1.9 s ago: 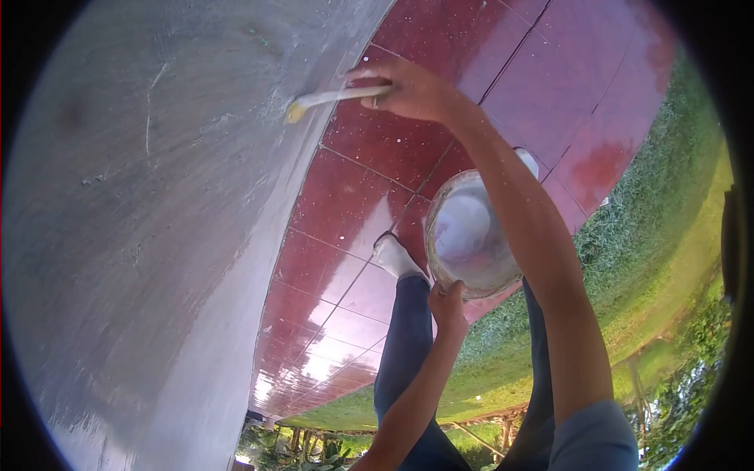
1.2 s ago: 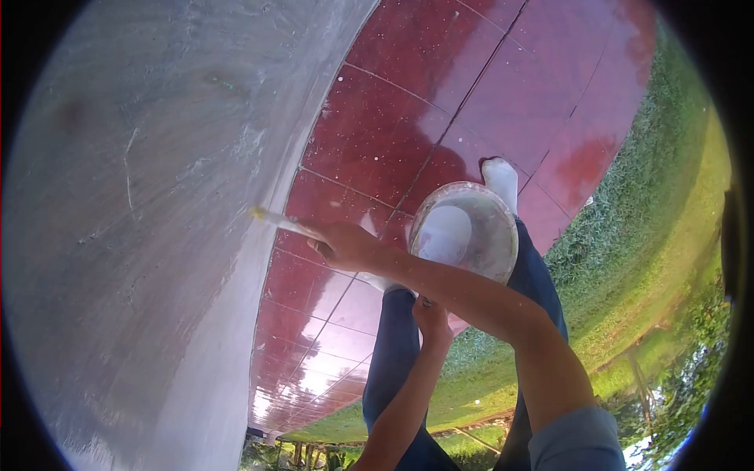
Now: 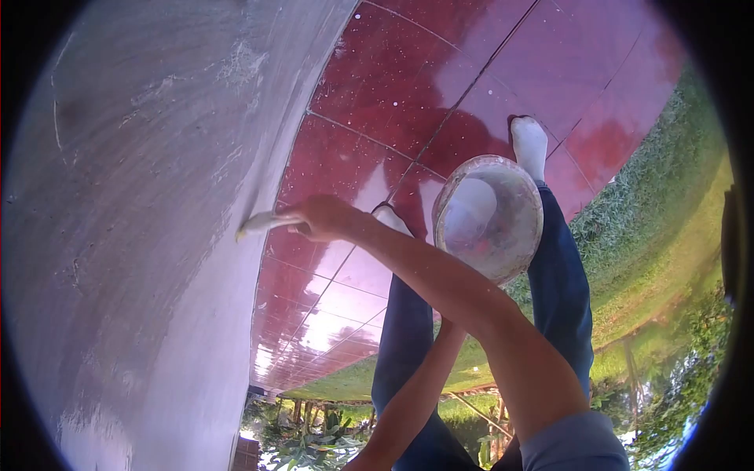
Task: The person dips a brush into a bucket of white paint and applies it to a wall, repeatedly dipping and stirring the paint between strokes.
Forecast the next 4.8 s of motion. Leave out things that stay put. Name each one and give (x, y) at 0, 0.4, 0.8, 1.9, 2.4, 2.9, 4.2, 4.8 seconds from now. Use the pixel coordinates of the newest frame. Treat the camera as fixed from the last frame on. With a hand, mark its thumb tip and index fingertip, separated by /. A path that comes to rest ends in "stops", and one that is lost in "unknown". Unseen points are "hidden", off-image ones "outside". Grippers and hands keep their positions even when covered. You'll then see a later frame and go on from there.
white paintbrush with yellowish bristles: (269, 221) (395, 32) (257, 298) (246, 259) (251, 191) (257, 197) (318, 73) (313, 88)
paint-stained plastic bucket: (487, 221) (467, 242) (478, 240) (478, 234) (471, 243) (479, 237) (486, 224) (475, 233)
left hand: (457, 269)/(459, 263) (461, 284)/(458, 277) (459, 288)/(454, 279) (455, 286)/(455, 281) (453, 292)/(450, 286) (456, 290)/(464, 282) (457, 284)/(458, 275) (461, 281)/(458, 272)
right hand: (293, 225)/(275, 208) (364, 44)/(371, 22) (283, 294)/(266, 281) (276, 267)/(259, 248) (262, 233)/(275, 195) (294, 209)/(282, 181) (320, 109)/(338, 80) (342, 82)/(325, 55)

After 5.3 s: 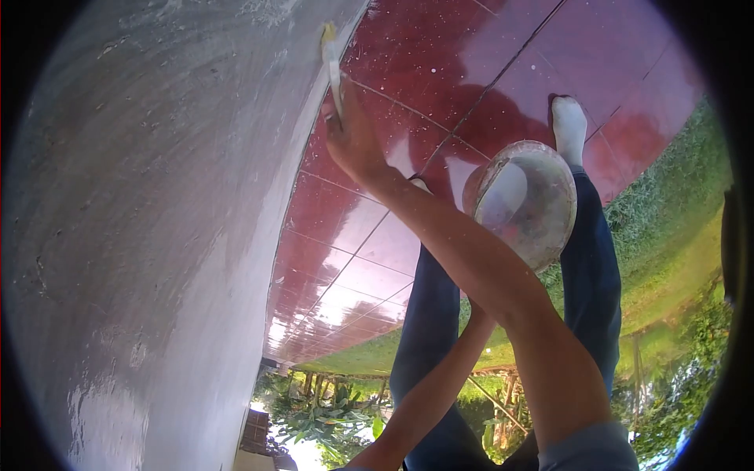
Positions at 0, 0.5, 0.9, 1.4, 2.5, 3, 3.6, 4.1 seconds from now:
white paintbrush with yellowish bristles: (333, 73) (395, 61) (391, 33) (360, 89) (366, 60) (386, 62) (348, 81) (343, 131)
paint-stained plastic bucket: (523, 206) (506, 210) (508, 206) (517, 201) (523, 203) (522, 206) (513, 214) (520, 205)
left hand: (495, 267)/(496, 258) (495, 261)/(490, 248) (496, 256)/(490, 245) (501, 254)/(496, 242) (503, 256)/(499, 245) (503, 256)/(498, 246) (496, 262)/(491, 253) (494, 260)/(489, 253)
right hand: (334, 109)/(346, 78) (403, 83)/(403, 85) (411, 34)/(410, 33) (381, 76)/(382, 75) (387, 63)/(380, 71) (391, 65)/(388, 74) (367, 91)/(366, 95) (357, 129)/(355, 129)

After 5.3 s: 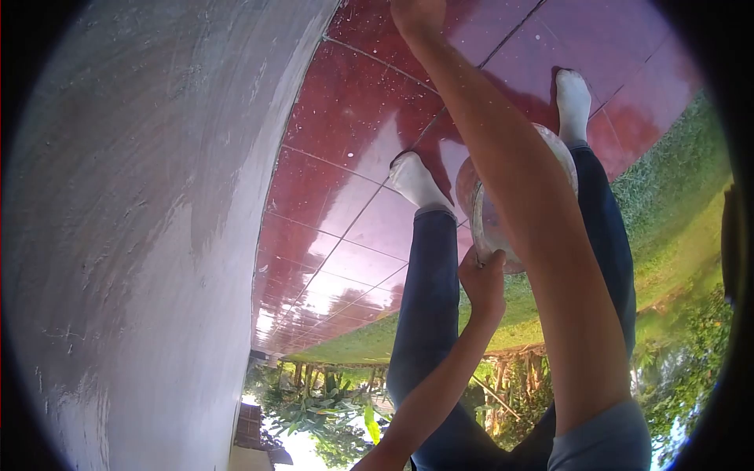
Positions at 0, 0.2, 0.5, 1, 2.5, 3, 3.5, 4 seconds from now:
white paintbrush with yellowish bristles: (295, 104) (290, 106) (299, 100) (301, 70) (313, 18) outside (244, 279) hidden
paint-stained plastic bucket: (507, 200) (521, 197) (529, 188) (520, 197) (525, 189) (516, 201) (527, 196) (529, 198)
right hand: outside (293, 144)/(297, 126) (328, 103)/(310, 90) (306, 108)/(310, 84) (321, 68)/(331, 31) outside (283, 277)/(253, 246) unknown

